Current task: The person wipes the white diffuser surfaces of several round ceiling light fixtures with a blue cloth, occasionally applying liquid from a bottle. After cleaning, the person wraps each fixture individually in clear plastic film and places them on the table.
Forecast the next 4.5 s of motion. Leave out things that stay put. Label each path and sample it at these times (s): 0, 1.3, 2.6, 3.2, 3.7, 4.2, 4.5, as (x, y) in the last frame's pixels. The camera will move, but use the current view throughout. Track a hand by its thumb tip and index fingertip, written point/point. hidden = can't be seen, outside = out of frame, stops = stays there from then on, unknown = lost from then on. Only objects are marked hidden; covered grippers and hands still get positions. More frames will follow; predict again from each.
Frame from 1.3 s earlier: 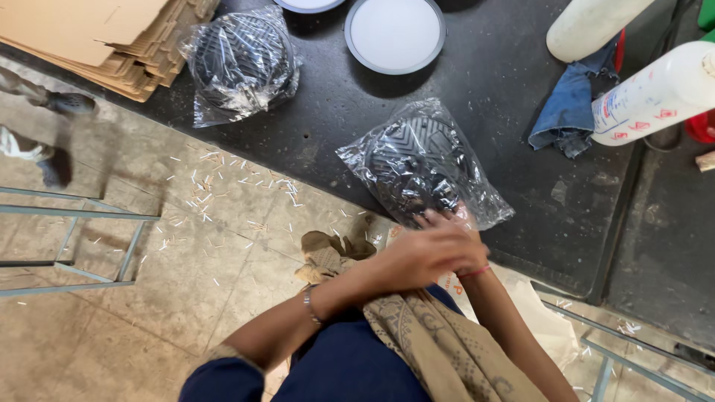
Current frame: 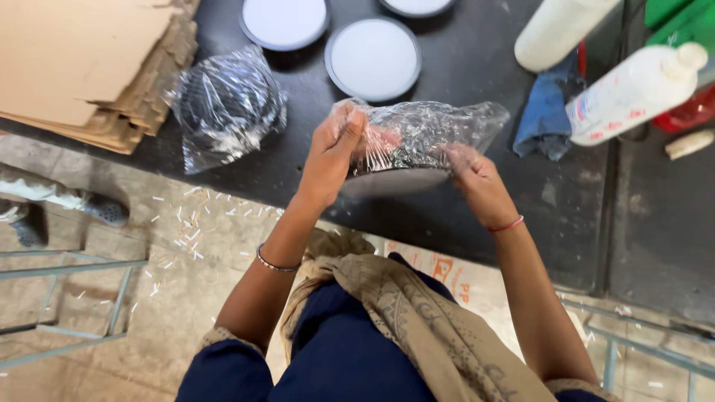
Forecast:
round light fixture in clear plastic wrap: (397, 165) (364, 171) (378, 175) (376, 167) (377, 174) (389, 176) (389, 175)
left hand: (360, 116)/(370, 126) (347, 104)/(356, 106) (390, 152)/(399, 144) (419, 180)/(403, 138) (393, 135)/(404, 125) (387, 174)/(399, 148) (396, 170)/(399, 146)
right hand: (455, 155)/(441, 152) (396, 157)/(383, 149) (411, 166)/(396, 154) (411, 164)/(398, 154) (406, 162)/(399, 156) (411, 161)/(400, 156) (417, 160)/(400, 152)

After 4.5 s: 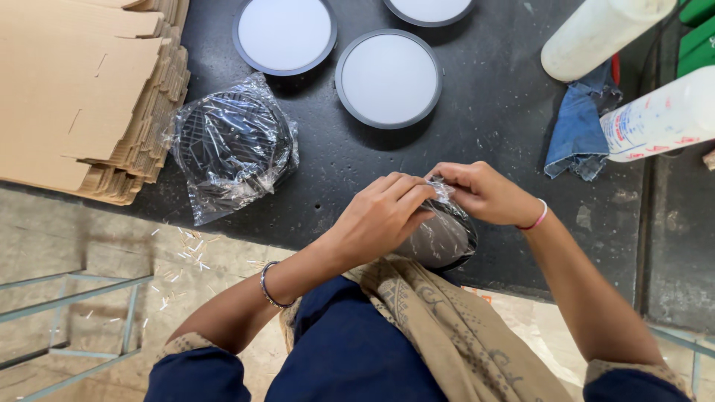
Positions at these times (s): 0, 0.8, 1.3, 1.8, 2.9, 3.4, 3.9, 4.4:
round light fixture in clear plastic wrap: (430, 232) (420, 229) (505, 152) (498, 115) stops
round light fixture with white diffuser: (389, 78) (389, 78) (392, 80) (394, 130) (391, 155) stops
white sack with orange print: (525, 326) (525, 326) (525, 326) (525, 326) (488, 342) (492, 343) (491, 346) (535, 333)
left hand: (430, 216)/(433, 192) (434, 187)/(430, 163) (358, 115)/(338, 101) (352, 155)/(335, 124) (422, 345)/(429, 345) (408, 350)/(419, 351) (418, 355)/(434, 350) (474, 350)/(476, 314)
right hand: (447, 194)/(427, 185) (450, 195)/(450, 172) (539, 186)/(537, 176) (526, 254)/(523, 245) (440, 354)/(436, 362) (458, 310)/(462, 303) (442, 330)/(453, 317) (568, 392)/(579, 390)

